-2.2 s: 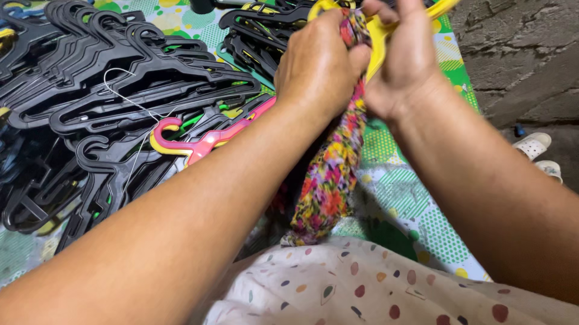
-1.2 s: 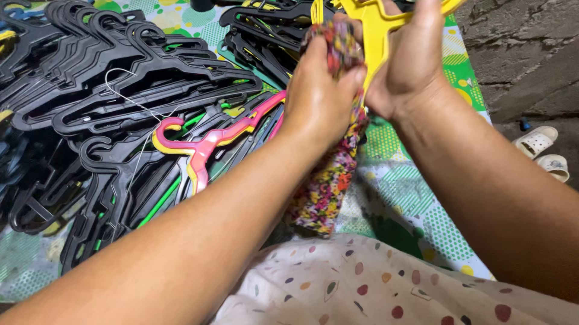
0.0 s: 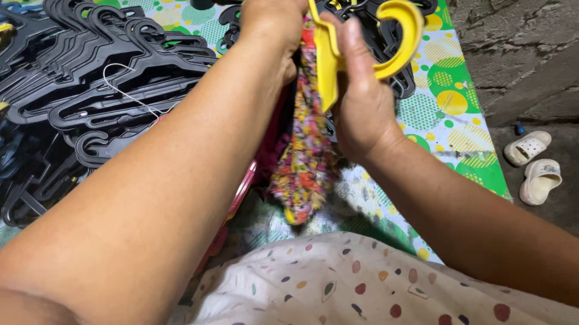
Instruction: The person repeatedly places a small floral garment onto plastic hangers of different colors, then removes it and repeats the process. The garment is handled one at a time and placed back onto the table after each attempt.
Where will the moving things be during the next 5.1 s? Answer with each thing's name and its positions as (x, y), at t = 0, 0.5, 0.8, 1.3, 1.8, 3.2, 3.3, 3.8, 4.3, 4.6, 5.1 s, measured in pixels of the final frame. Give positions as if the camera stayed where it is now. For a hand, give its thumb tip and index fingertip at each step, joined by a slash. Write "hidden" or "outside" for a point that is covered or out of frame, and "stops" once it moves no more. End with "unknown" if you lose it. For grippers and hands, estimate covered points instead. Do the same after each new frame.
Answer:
floral cloth with pink and black patches: (300, 140) (308, 146) (341, 139) (249, 109) (209, 90) (264, 146) (262, 147) (236, 122) (303, 127) (289, 146) (285, 56)
yellow plastic hanger: (327, 63) (343, 50) (374, 22) (348, 37) (370, 80) (398, 70) (397, 72) (403, 70) (373, 35) (383, 36) (355, 23)
left hand: outside/(311, 1) (310, 1)/(303, 0) (375, 81)/(364, 56) (262, 24)/(276, 33) (203, 9)/(209, 37) (285, 120)/(289, 114) (279, 112)/(283, 105) (177, 76)/(204, 75) (289, 71)/(298, 78) (290, 83)/(294, 94) (360, 63)/(355, 56)
right hand: (358, 23)/(316, 20) (365, 26)/(320, 5) outside (360, 14)/(352, 30) (375, 58)/(372, 85) (412, 48)/(409, 69) (409, 51)/(404, 72) (422, 52)/(407, 70) (401, 14)/(363, 28) (415, 2)/(365, 33) (371, 12)/(329, 20)

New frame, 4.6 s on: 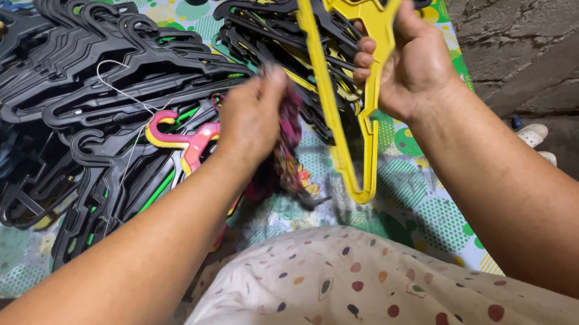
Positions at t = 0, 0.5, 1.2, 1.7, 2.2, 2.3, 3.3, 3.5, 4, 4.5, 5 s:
floral cloth with pink and black patches: (286, 140) (280, 47) (261, 135) (305, 155) (274, 64) (273, 45) (248, 103) (232, 113) (335, 74) (283, 99) (284, 161)
yellow plastic hanger: (378, 27) (350, 14) (426, 6) (418, 9) (379, 27) (374, 12) (379, 42) (367, 73) (353, 85) (331, 85) (328, 121)
left hand: (285, 76)/(290, 87) (356, 53)/(351, 47) (317, 125)/(311, 121) (321, 118)/(314, 116) (317, 86)/(297, 62) (308, 73)/(292, 46) outside/(226, 15) (225, 11)/(225, 41) (338, 82)/(330, 73) (305, 16)/(313, 33) (352, 66)/(345, 57)
right hand: outside/(360, 24) (366, 3)/(324, 11) outside outside outside (383, 1)/outside (393, 50)/(368, 64) (379, 78)/(368, 93) (353, 86)/(345, 104) (342, 85)/(322, 106) (328, 123)/(325, 140)

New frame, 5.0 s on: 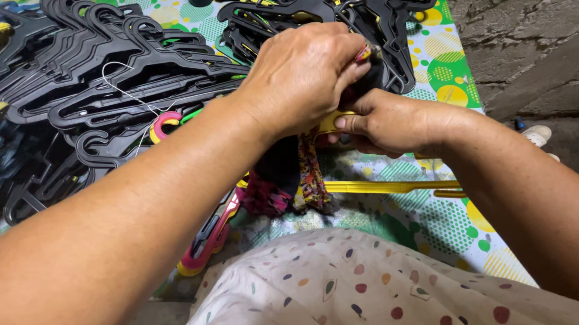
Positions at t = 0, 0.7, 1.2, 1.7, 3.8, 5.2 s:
floral cloth with pink and black patches: (289, 162) (293, 152) (299, 147) (283, 135) (205, 63) (328, 52)
yellow plastic hanger: (333, 122) (327, 119) (326, 107) (317, 92) (343, 3) (351, 52)
left hand: (359, 68)/(351, 59) (336, 35)/(331, 37) (316, 77)/(294, 43) (294, 27)/(282, 21) outside (348, 65)/(334, 56)
right hand: (333, 125)/(330, 141) (324, 126)/(324, 143) (314, 120)/(316, 124) (333, 125)/(331, 130) (401, 29)/(380, 69) (346, 15)/(348, 34)

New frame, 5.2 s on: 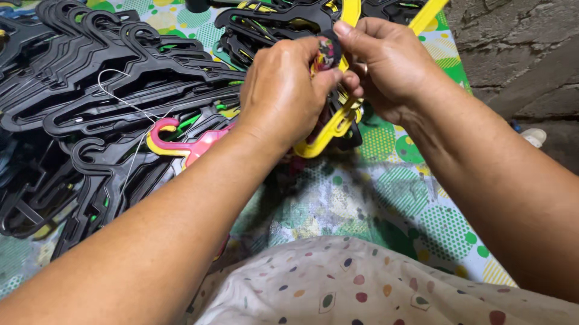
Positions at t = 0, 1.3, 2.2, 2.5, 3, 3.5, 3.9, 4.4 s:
floral cloth with pink and black patches: (324, 59) (305, 131) (310, 104) (312, 114) (304, 100) (301, 117) (288, 97) (264, 99)
yellow plastic hanger: (346, 59) (343, 68) (338, 50) (311, 38) (343, 58) (320, 46) (317, 80) (359, 47)
left hand: (344, 72)/(330, 63) (327, 69)/(357, 97) (312, 44)/(335, 57) (325, 59)/(329, 70) (329, 47)/(333, 51) (316, 55)/(304, 55) (292, 12)/(292, 31) (260, 15)/(272, 44)
right hand: (341, 22)/(344, 41) (341, 51)/(338, 60) (341, 116)/(354, 17) (342, 115)/(372, 24) (337, 100)/(314, 81) (344, 106)/(320, 97) (329, 122)/(305, 114) (379, 120)/(342, 88)

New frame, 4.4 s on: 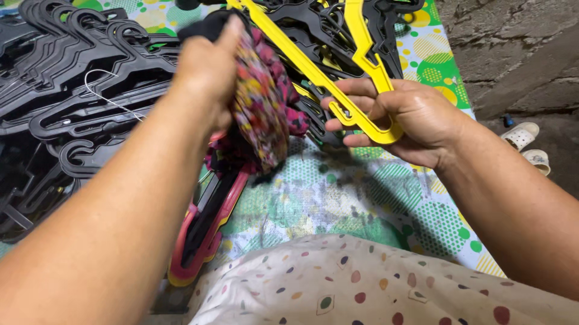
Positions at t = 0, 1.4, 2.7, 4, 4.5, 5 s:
floral cloth with pink and black patches: (255, 99) (277, 99) (231, 93) (140, 109) (212, 174) (197, 167)
yellow plastic hanger: (348, 45) (299, 113) outside (342, 24) (333, 17) (333, 17)
pink plastic hanger: (217, 194) (217, 194) (217, 194) (217, 194) (217, 194) (216, 117)
second yellow plastic hanger: (181, 282) (181, 282) (181, 282) (181, 282) (181, 282) (231, 115)
left hand: (248, 14)/(262, 43) (290, 28)/(292, 51) (206, 5)/outside (77, 16)/(113, 33) (204, 163)/(162, 135) (187, 152)/(159, 125)
right hand: (370, 119)/(333, 87) (327, 141)/(306, 126) outside/(344, 16) (360, 25)/(368, 10) (342, 81)/(342, 53) (297, 106)/(294, 72)

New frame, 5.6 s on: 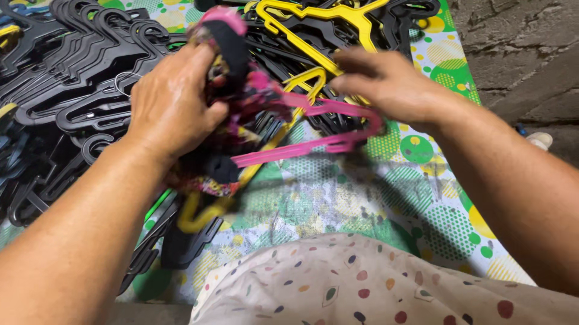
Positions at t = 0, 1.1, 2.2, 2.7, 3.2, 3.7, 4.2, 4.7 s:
floral cloth with pink and black patches: (226, 113) (298, 57) (292, 98) (316, 89) (248, 96) (295, 93) (290, 118) (289, 111)
pink plastic hanger: (271, 104) (358, 54) (417, 100) (407, 106) (408, 109) (371, 93) (360, 92) (340, 103)
second yellow plastic hanger: (258, 149) (218, 111) stops
left hand: (222, 104)/(212, 54) (290, 59)/(289, 42) (287, 90)/(293, 62) (302, 70)/(297, 41) (217, 25)/(218, 38) (293, 39)/(314, 56) (291, 49)/(313, 67) (284, 60)/(306, 62)
right hand: (340, 91)/(341, 62) (392, 122)/(392, 132) (411, 112)/(402, 138) (390, 117)/(396, 136) (392, 121)/(402, 140) (360, 107)/(356, 70) (346, 103)/(337, 112) (334, 122)/(338, 82)

